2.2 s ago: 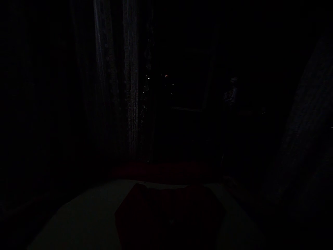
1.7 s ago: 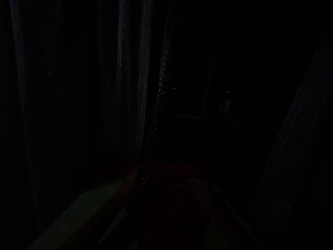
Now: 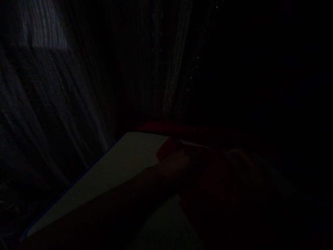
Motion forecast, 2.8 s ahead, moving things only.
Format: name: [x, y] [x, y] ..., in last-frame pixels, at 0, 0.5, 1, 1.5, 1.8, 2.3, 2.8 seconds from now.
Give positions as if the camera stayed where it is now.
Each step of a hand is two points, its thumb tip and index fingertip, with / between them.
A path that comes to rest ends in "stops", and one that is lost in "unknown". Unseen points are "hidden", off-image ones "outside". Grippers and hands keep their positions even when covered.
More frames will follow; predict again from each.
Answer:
red shirt: [213, 194] [215, 190] [208, 187] [208, 188] [206, 187] [204, 186] [202, 185]
left hand: [205, 173]/[207, 175] [202, 176]/[210, 166] [194, 140]/[193, 144] [179, 129]/[179, 125] [204, 162]/[205, 145] [201, 166]/[209, 142] [176, 141]/[182, 128]

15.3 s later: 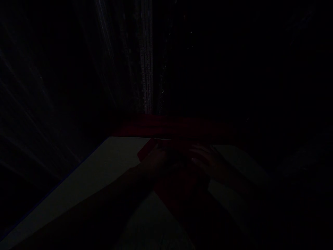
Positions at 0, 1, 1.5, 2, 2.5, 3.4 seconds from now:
red shirt: [180, 183] [175, 178] [172, 180] [169, 182] [178, 183] [175, 185]

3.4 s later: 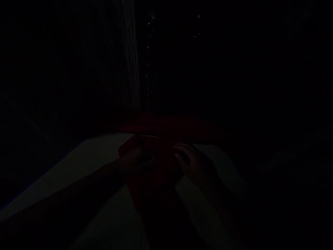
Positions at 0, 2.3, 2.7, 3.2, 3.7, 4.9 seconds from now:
red shirt: [153, 181] [159, 181] [158, 184] [156, 187] [159, 186] [159, 186]
left hand: [158, 163]/[155, 165] [164, 159]/[163, 160] [163, 162]/[167, 162] [161, 161]/[164, 162] [164, 163]/[164, 163] [165, 165]/[164, 166]
right hand: [177, 153]/[173, 148] [172, 148]/[171, 141] [170, 159]/[167, 152] [171, 161]/[166, 160] [171, 163]/[166, 163] [169, 163]/[165, 163]

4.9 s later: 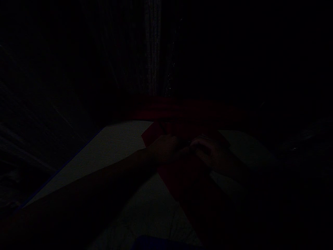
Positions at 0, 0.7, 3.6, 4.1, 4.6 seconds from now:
left hand: [193, 150]/[188, 152] [198, 157]/[185, 158] [189, 153]/[182, 157] stops

